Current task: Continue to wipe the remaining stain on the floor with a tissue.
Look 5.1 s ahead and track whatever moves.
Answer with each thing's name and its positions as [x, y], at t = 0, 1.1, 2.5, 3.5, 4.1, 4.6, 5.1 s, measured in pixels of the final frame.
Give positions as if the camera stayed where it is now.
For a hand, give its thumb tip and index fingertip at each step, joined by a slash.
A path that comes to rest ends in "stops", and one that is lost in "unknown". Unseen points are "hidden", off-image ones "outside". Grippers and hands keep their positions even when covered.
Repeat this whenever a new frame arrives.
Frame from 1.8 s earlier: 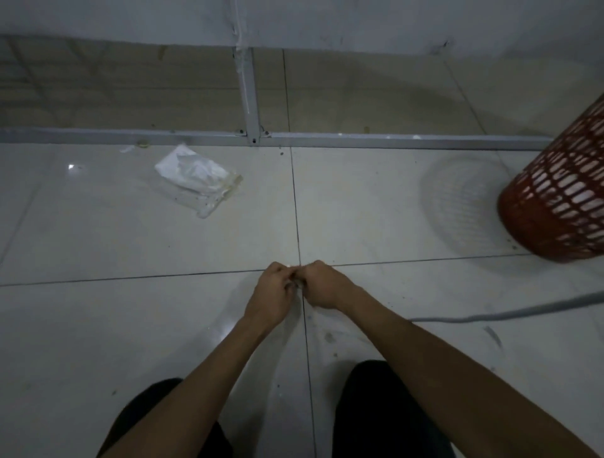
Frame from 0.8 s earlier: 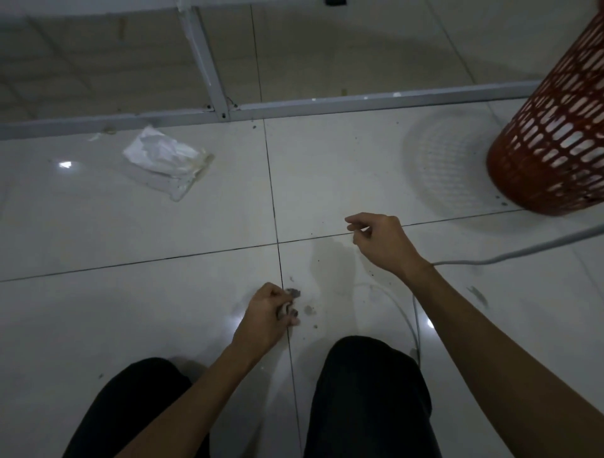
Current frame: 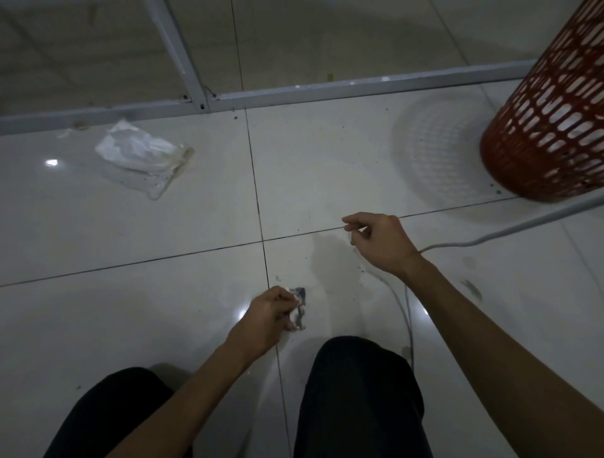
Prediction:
crumpled dirty tissue: [297, 307] [364, 290] [333, 204] [351, 258] [306, 237] [317, 210] [324, 190]
left hand: [284, 311]/[290, 309] [359, 296]/[362, 292] [329, 204]/[327, 205] [343, 262]/[346, 260] [297, 247]/[300, 244] [309, 213]/[309, 212] [273, 187]/[276, 174]
right hand: [357, 231]/[345, 220] [391, 209]/[380, 194] [422, 205]/[412, 186] [411, 205]/[398, 188] [349, 210]/[336, 195] [350, 218]/[341, 205] [324, 211]/[318, 186]

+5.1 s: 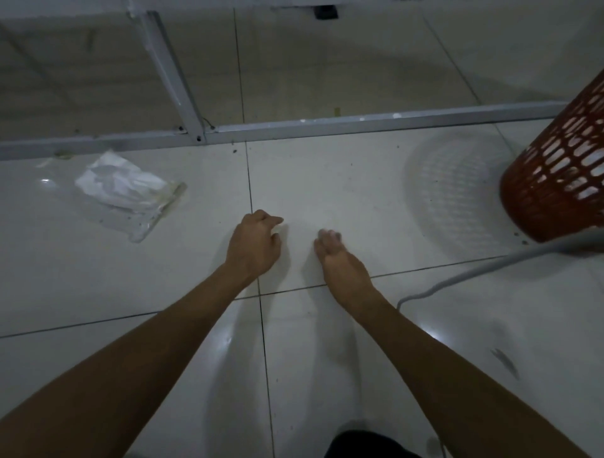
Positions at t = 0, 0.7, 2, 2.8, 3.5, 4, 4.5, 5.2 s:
crumpled dirty tissue: [331, 235] [328, 187] [391, 178] [211, 226] [440, 301] [523, 369] [524, 378] [430, 392]
left hand: [273, 232]/[278, 216] [222, 230]/[226, 216] [214, 210]/[207, 188] [153, 246]/[147, 224] [295, 291]/[290, 259] [386, 333]/[381, 297] [403, 348]/[403, 310] [396, 345]/[393, 307]
right hand: [331, 259]/[324, 230] [316, 198]/[320, 178] [389, 198]/[389, 187] [209, 240]/[199, 224] [432, 315]/[420, 284] [517, 392]/[500, 354] [514, 398]/[502, 362] outside/[410, 419]

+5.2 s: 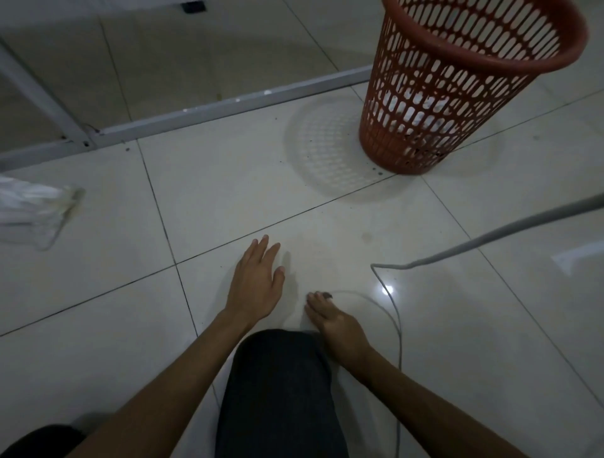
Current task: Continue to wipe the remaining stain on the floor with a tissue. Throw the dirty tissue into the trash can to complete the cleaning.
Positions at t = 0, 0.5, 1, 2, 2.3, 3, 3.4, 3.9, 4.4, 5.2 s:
crumpled dirty tissue: [323, 297] [365, 231] [283, 257] [196, 278] [189, 283] [121, 274] [125, 98] outside outside hidden
left hand: [279, 265]/[275, 240] [264, 257]/[260, 233] [245, 253]/[240, 229] [119, 307]/[112, 283] [116, 323]/[108, 301] [81, 296]/[76, 262] [64, 142]/[50, 85] outside outside outside
right hand: [321, 351]/[311, 319] [366, 238]/[365, 231] [256, 293]/[261, 276] [205, 294]/[192, 283] [199, 302]/[184, 291] [128, 269]/[118, 260] [141, 84]/[131, 57] unknown

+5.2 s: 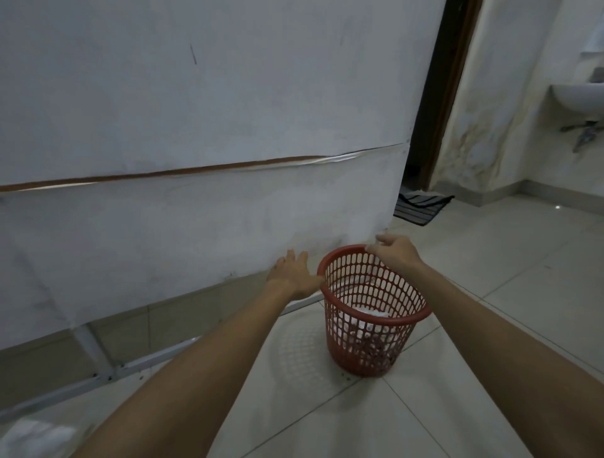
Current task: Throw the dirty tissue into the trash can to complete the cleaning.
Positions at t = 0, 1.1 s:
left hand: [325, 276]/[304, 248] [26, 447]/[38, 432]
right hand: [366, 247]/[377, 236] [72, 441]/[77, 420]

